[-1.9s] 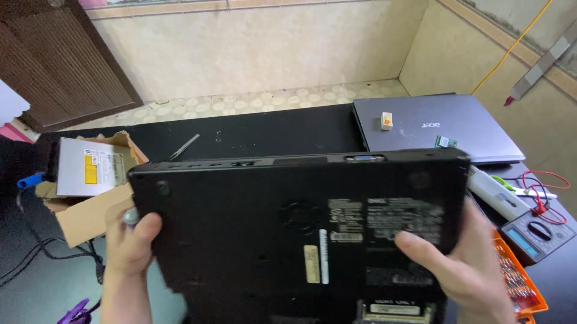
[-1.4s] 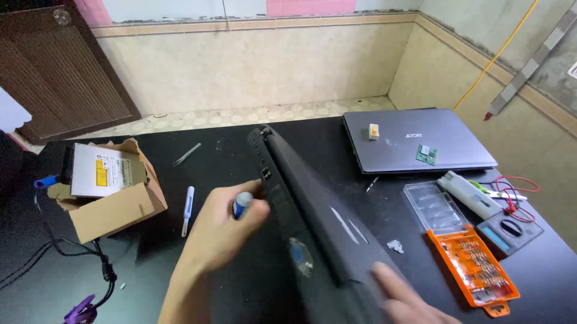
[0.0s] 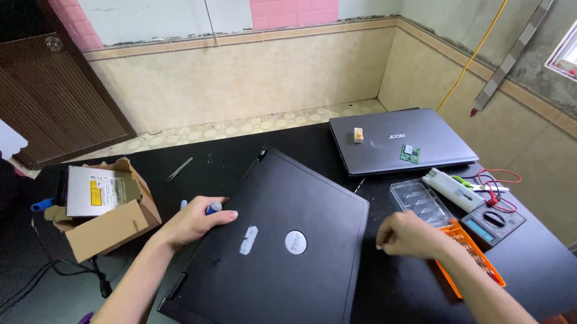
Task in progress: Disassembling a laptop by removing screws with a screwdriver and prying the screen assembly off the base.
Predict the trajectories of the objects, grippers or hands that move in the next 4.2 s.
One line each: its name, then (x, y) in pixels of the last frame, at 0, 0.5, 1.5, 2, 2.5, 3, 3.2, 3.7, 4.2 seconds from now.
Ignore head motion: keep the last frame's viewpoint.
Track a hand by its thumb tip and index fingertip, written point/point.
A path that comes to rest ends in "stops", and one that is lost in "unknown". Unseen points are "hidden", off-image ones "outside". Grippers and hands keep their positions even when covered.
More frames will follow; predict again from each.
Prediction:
black Dell laptop base: (275, 248) (274, 250) (272, 253) (292, 259) (309, 264) (304, 275) stops
Dell laptop screen assembly: (284, 242) (283, 244) (281, 247) (297, 251) (306, 262) (302, 268) stops
blue-handled screwdriver: (214, 208) (210, 215) (208, 218) (231, 212) (276, 199) outside outside (274, 323) (266, 323)
small crumpled white scraps: (386, 245) (384, 235) (382, 148) stops
left hand: (244, 215)/(240, 221) (238, 221)/(235, 227) (232, 223)/(230, 228) (248, 219)/(245, 219) (295, 213)/(282, 209) outside/(332, 314) outside/(341, 317) outside (324, 321)/outside
right hand: (386, 249)/(382, 246) (397, 221)/(383, 214) (350, 171)/(347, 160) (336, 202)/(351, 197) (367, 241)/(384, 231) (370, 251)/(381, 235) (380, 251)/(381, 242) (408, 244)/(388, 250) (403, 230)/(375, 221)

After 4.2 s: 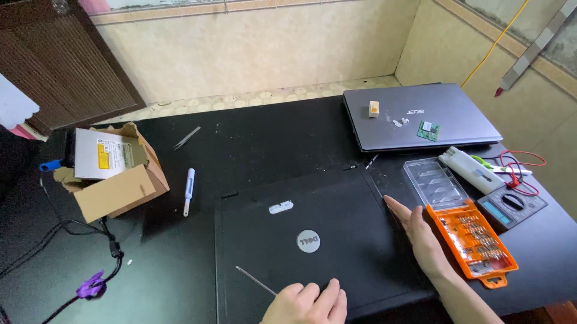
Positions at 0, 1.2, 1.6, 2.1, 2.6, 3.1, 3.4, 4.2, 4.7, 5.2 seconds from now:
black Dell laptop base: (314, 247) (291, 238) (289, 239) (296, 237) (295, 232) (293, 231) (296, 232) (294, 234) (292, 232) (286, 234)
Dell laptop screen assembly: (309, 241) (283, 102) (275, 106) (274, 108) (276, 110) (277, 104) (278, 106) (274, 124) (275, 139) (277, 142)
blue-handled screwdriver: (270, 291) (260, 61) (200, 130) (202, 176) (200, 182) (198, 176) (197, 176) hidden hidden hidden
left hand: (329, 293)/(335, 296) (244, 48)/(254, 29) (210, 125)/(187, 102) (217, 174)/(209, 180) (212, 181)/(208, 175) (210, 171)/(207, 168) (209, 171)/(206, 167) (213, 157)/(212, 170) (213, 165)/(209, 179) (212, 162)/(211, 177)
right hand: (417, 207)/(386, 197) (377, 263)/(353, 243) (367, 245)/(354, 229) (358, 145)/(358, 144) (357, 147)/(351, 145) (359, 145)/(352, 144) (357, 146)/(350, 146) (345, 150)/(350, 145) (342, 147)/(346, 141) (329, 149)/(345, 155)

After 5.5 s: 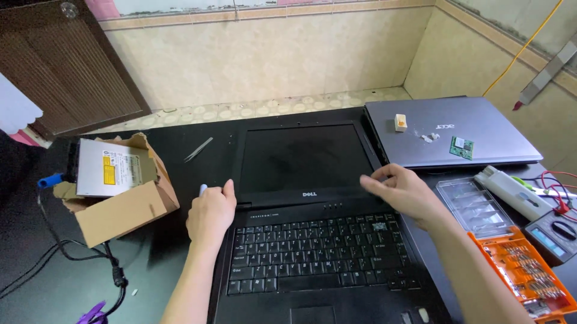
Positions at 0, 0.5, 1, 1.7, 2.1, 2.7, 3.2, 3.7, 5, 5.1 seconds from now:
Dell laptop screen assembly: (305, 160) (303, 160) (305, 160) (305, 159) (304, 159) (300, 164) (295, 169) stops
blue-handled screwdriver: hidden (211, 195) (201, 262) (206, 235) (198, 227) (200, 238) (202, 248) (197, 246) (198, 252) (198, 251)
long black hinge cover strip: (310, 210) (308, 212) (310, 213) (309, 214) (310, 210) (312, 217) (309, 218) (302, 222) (301, 222) (295, 220)
left hand: (230, 182)/(226, 197) (245, 206)/(225, 187) (286, 221)/(285, 203) (236, 181)/(229, 200) (234, 178)/(221, 198) (231, 191)/(225, 214) (223, 192)/(225, 199) (222, 193)/(227, 200) (231, 206)/(236, 191) (231, 206)/(235, 193)
right hand: (363, 183)/(375, 180) (362, 223)/(366, 204) (335, 218)/(363, 206) (335, 218)/(362, 207) (339, 210)/(368, 201) (332, 226)/(357, 206) (267, 216)/(307, 218) (294, 242)/(308, 212) (312, 212)/(314, 212) (305, 211)/(305, 212)

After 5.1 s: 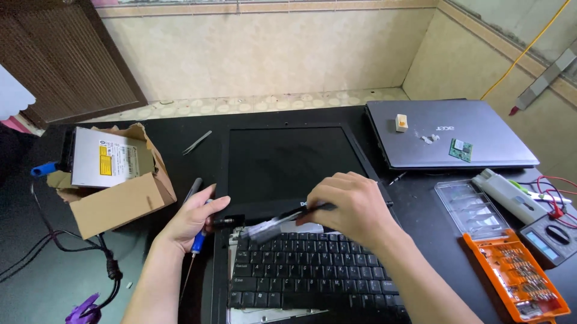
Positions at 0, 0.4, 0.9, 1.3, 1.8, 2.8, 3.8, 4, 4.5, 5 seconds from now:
Dell laptop screen assembly: (297, 167) (297, 168) (295, 167) (299, 168) (299, 168) (299, 168) (299, 168) (300, 166) (299, 161) (295, 149)
blue-handled screwdriver: (197, 246) (197, 244) (197, 244) (191, 244) (202, 218) hidden hidden (185, 259) (189, 257) (185, 252)
long black hinge cover strip: (298, 217) (309, 220) (325, 219) (299, 222) (389, 183) (419, 127) (494, 133) (496, 141) stops
left hand: (230, 201)/(235, 188) (230, 202)/(236, 191) (230, 199)/(226, 189) (228, 190)/(217, 167) (234, 212)/(247, 201) (247, 212)/(252, 209) (227, 203)/(219, 201) (225, 204)/(223, 219) (227, 212)/(225, 202) (208, 192)/(219, 188)
right hand: (307, 208)/(308, 209) (321, 216)/(315, 221) (339, 223)/(338, 225) (319, 209)/(319, 210) (329, 199)/(324, 167) (428, 141)/(436, 119) (490, 140)/(510, 131) (417, 147)/(424, 152) (377, 169)/(382, 173) (381, 167)/(374, 166)

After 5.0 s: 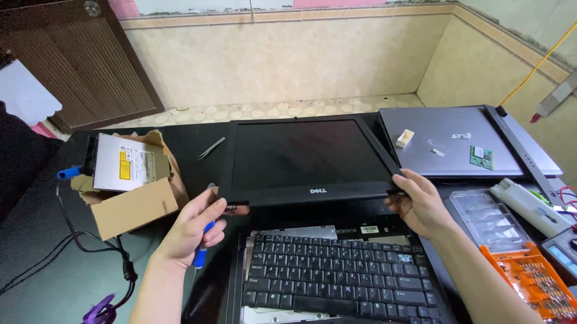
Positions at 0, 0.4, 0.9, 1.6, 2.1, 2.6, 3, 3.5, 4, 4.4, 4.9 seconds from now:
Dell laptop screen assembly: (308, 157) (308, 160) (302, 161) (314, 168) (314, 169) (312, 169) (314, 171) stops
blue-handled screwdriver: (200, 257) (206, 255) (216, 248) (204, 263) (199, 264) (207, 263) (204, 263) stops
left hand: (224, 199)/(233, 195) (224, 190)/(241, 204) (219, 185)/(229, 201) (242, 212)/(240, 228) (244, 211)/(222, 229) (241, 207)/(239, 225) (246, 212)/(224, 226) stops
right hand: (396, 176)/(389, 176) (393, 178)/(384, 176) (398, 181)/(386, 194) (400, 198)/(396, 205) (398, 201)/(400, 216) (397, 201)/(395, 214) (399, 205)/(394, 216) (398, 207)/(394, 213) (401, 204)/(410, 219) (402, 203)/(417, 218) (402, 211)/(419, 221)

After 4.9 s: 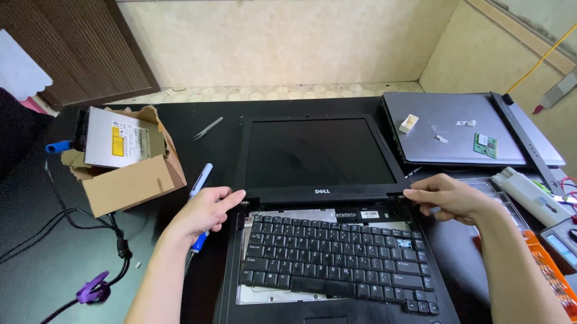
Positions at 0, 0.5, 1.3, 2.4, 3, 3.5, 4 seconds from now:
black Dell laptop base: (334, 264) (334, 264) (334, 264) (334, 264) (334, 264) (336, 266) (318, 195)
Dell laptop screen assembly: (317, 155) (320, 153) (321, 148) (323, 118) (285, 139) (257, 127) (266, 125)
blue-handled screwdriver: (198, 243) (210, 237) (211, 235) (215, 193) (205, 217) (196, 236) (195, 240)
left hand: (244, 193)/(225, 208) (246, 197)/(248, 190) (252, 205)/(251, 185) (240, 189)/(229, 189) (187, 189)/(193, 178) (161, 175)/(169, 184) (168, 188)/(167, 181)
right hand: (404, 194)/(421, 205) (407, 194)/(404, 175) (402, 202)/(392, 174) (407, 179)/(412, 152) (409, 186)/(403, 164) outside/(323, 306) (312, 229)/(299, 205)

